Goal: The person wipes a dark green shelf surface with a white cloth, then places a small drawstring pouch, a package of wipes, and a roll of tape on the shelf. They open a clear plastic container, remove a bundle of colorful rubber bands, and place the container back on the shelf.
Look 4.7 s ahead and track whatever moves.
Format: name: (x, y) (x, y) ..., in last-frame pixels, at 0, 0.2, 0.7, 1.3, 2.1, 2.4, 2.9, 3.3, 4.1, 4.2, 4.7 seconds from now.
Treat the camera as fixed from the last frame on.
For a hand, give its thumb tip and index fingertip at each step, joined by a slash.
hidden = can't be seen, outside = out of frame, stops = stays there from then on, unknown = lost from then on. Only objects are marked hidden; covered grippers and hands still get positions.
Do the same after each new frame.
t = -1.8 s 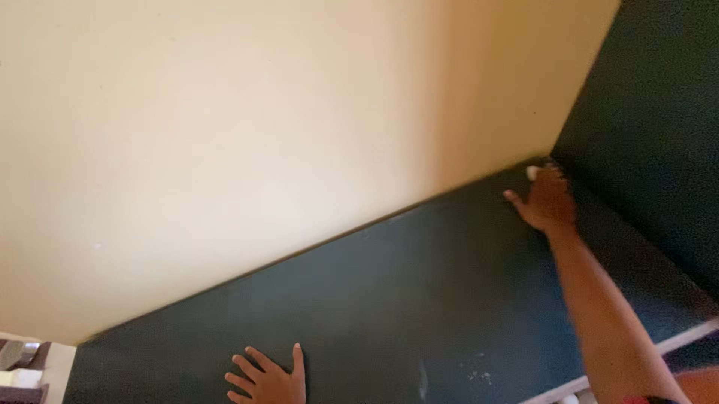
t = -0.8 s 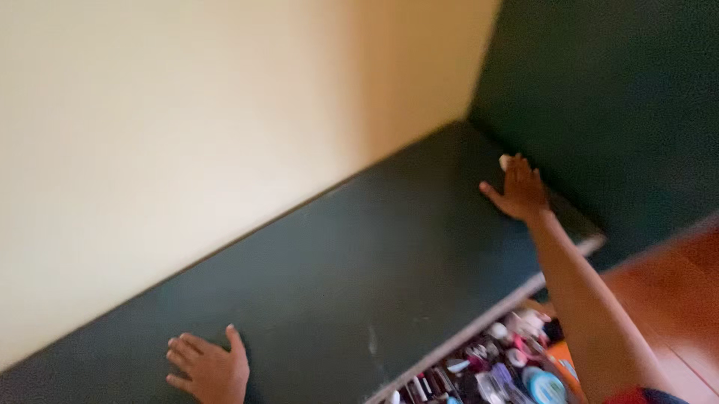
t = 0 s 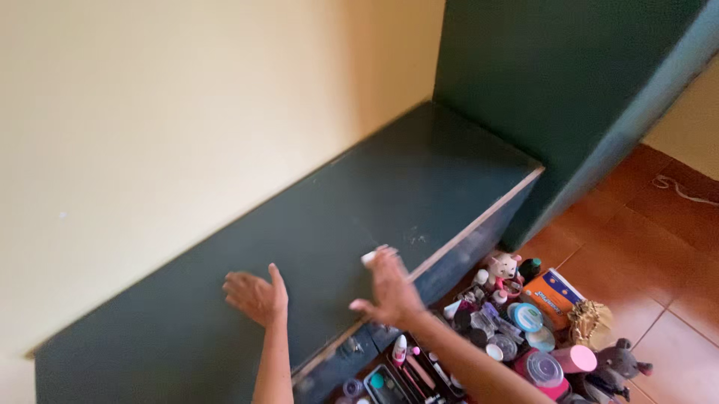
small white cloth: (375, 257) (352, 281) (319, 282) (186, 347) outside (146, 343) (342, 200) (183, 280) (168, 316) (128, 335) (78, 360)
left hand: (271, 265)/(231, 271) (293, 276)/(266, 267) (358, 279)/(301, 278) (235, 330)/(179, 341) (161, 372)/(109, 395) (191, 328)/(144, 339) (371, 210)/(336, 191) (214, 281)/(176, 279) (204, 319)/(166, 313) (166, 329)/(128, 327) (107, 355)/(69, 355)
right hand: (360, 310)/(385, 262) (362, 267)/(364, 239) (379, 247)/(378, 225) (378, 248)/(382, 223) (381, 248)/(384, 223) (380, 248)/(385, 224) (384, 247)/(389, 223) (387, 240)/(390, 216) (368, 236)/(369, 210) (368, 237)/(369, 211) (371, 231)/(372, 207)

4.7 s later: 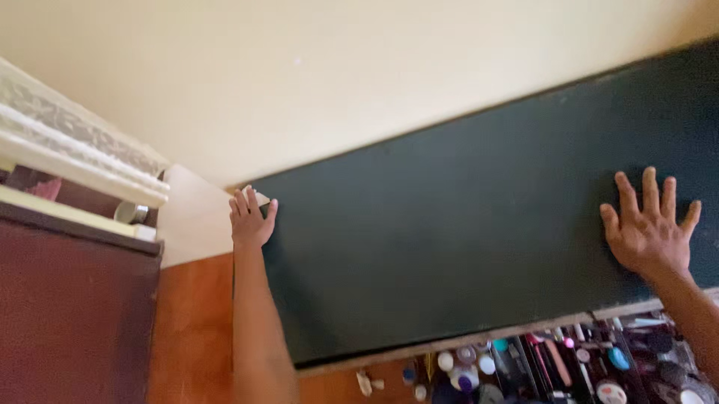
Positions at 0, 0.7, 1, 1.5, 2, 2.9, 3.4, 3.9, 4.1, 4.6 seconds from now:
small white cloth: (255, 198) (256, 350) (293, 343) (436, 325) (252, 388) (566, 334) (626, 394) (579, 310) (594, 300) outside
left hand: (276, 204)/(249, 189) (272, 359)/(263, 336) (304, 355)/(297, 330) (438, 353)/(442, 335) (263, 391)/(259, 376) (564, 378)/(576, 371) outside (528, 253)/(497, 218) (519, 254)/(492, 222) (488, 248)/(472, 222)
right hand: (610, 207)/(629, 175) (608, 202)/(628, 169) (607, 202)/(626, 169) (606, 203)/(625, 171) (604, 197)/(624, 166) (583, 362)/(572, 343) (632, 397)/(607, 372) (584, 325)/(573, 307) (609, 324)/(597, 301) outside

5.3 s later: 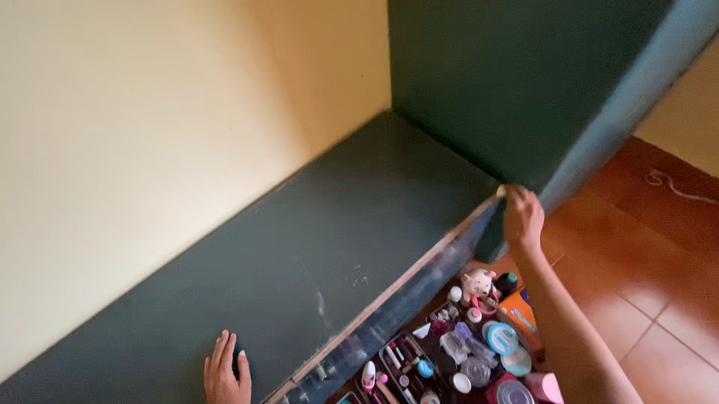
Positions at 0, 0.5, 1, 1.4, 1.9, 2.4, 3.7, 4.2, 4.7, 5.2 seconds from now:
small white cloth: (502, 192) (504, 197) (409, 329) (322, 395) outside outside hidden hidden hidden hidden
left hand: (240, 352)/(231, 335) (241, 355)/(231, 339) (240, 347)/(233, 333) outside/(321, 390) outside outside (239, 336)/(212, 322) (234, 339)/(209, 323) (246, 329)/(218, 313) (246, 333)/(222, 318)
right hand: (509, 201)/(504, 195) (509, 194)/(509, 195) (414, 321)/(414, 308) (320, 399)/(318, 390) (288, 375)/(263, 335) (292, 389)/(251, 349) outside/(246, 354) (371, 379)/(373, 347) (407, 401)/(416, 360) (462, 399)/(470, 354)

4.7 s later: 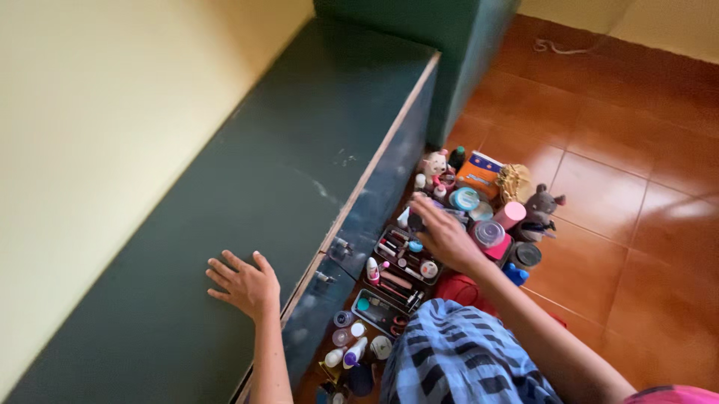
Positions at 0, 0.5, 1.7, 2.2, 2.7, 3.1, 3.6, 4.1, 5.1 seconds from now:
gold drawstring pouch: (515, 183) (515, 183) (514, 161) (514, 154) (506, 109) (440, 108) (368, 11) outside outside
left hand: (255, 255)/(221, 254) (256, 260)/(226, 258) (249, 206)/(210, 219) (259, 195)/(220, 207) (281, 185)/(240, 202) (290, 181)/(261, 180) (293, 157)/(254, 160) (288, 157)/(250, 159) (288, 144)/(241, 146)
right hand: (418, 236)/(415, 201) (457, 219)/(452, 181) (485, 187)/(492, 173) (518, 165)/(518, 151) (522, 126)/(526, 106) (480, 96)/(477, 77) outside outside (444, 134)/(456, 107)

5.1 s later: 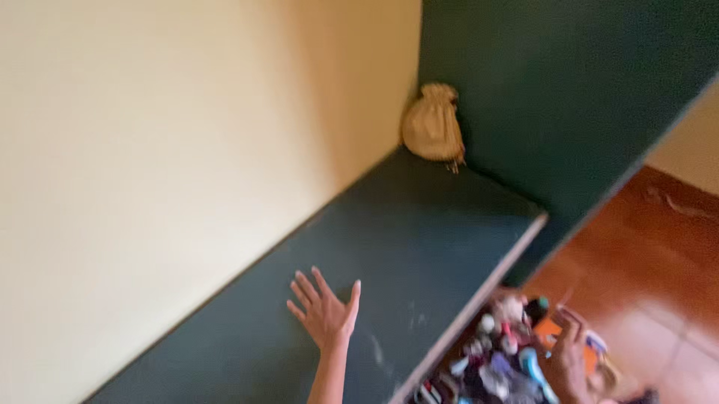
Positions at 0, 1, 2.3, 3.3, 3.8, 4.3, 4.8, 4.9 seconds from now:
orange CleanPlus wipes pack: (570, 340) (570, 340) (570, 340) (567, 331) (569, 336) (620, 331) (607, 324) (592, 307)
flat clear plastic packet of items: (601, 370) (601, 370) (601, 370) (601, 344) (606, 349) (674, 351) (688, 368) (676, 350)
roll of clear tape: (598, 380) (598, 380) (598, 380) (606, 361) (619, 356) (681, 347) (687, 325) (664, 301)
left hand: (356, 281)/(311, 267) (346, 297)/(333, 284) (308, 306)/(306, 292) (289, 313)/(287, 294) (300, 305)/(297, 291) (316, 303)/(310, 287) (362, 327)/(331, 301) (374, 341)/(340, 308)
right hand: (533, 329)/(557, 306) (435, 313)/(431, 291) (580, 375)/(578, 380) (576, 370)/(575, 374) (587, 365)/(587, 369) (640, 370)/(639, 374) (667, 374)/(662, 375) (640, 349)/(634, 349)

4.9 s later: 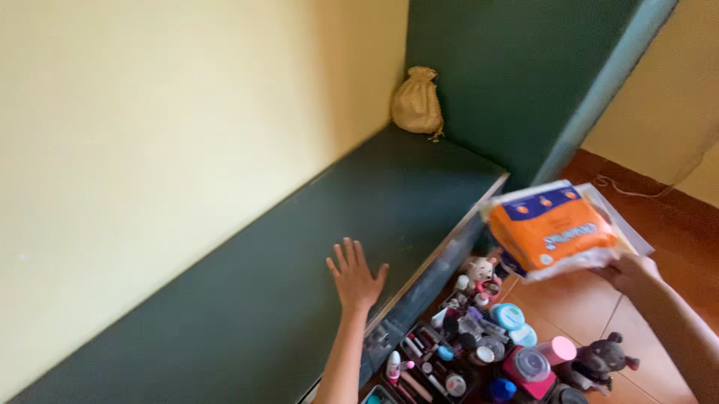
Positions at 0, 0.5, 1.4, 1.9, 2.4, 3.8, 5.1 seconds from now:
orange CleanPlus wipes pack: (550, 229) (434, 223) (406, 208) (332, 253) (327, 259) (337, 257) (399, 202)
flat clear plastic packet of items: (607, 228) (471, 228) (462, 213) stops
roll of clear tape: (601, 215) (481, 217) (465, 214) (465, 214) (465, 214) (458, 211) (463, 207)
left hand: (383, 264)/(352, 242) (375, 262)/(355, 248) (367, 265)/(352, 256) (299, 292)/(316, 267) (302, 286)/(310, 270) (315, 277)/(316, 268) (333, 277)/(338, 268)
right hand: (586, 249)/(583, 252) (487, 237)/(482, 239) (429, 230)/(435, 219) (381, 273)/(366, 267) (427, 246)/(418, 234) (432, 247)/(432, 241) (405, 227)/(390, 181)

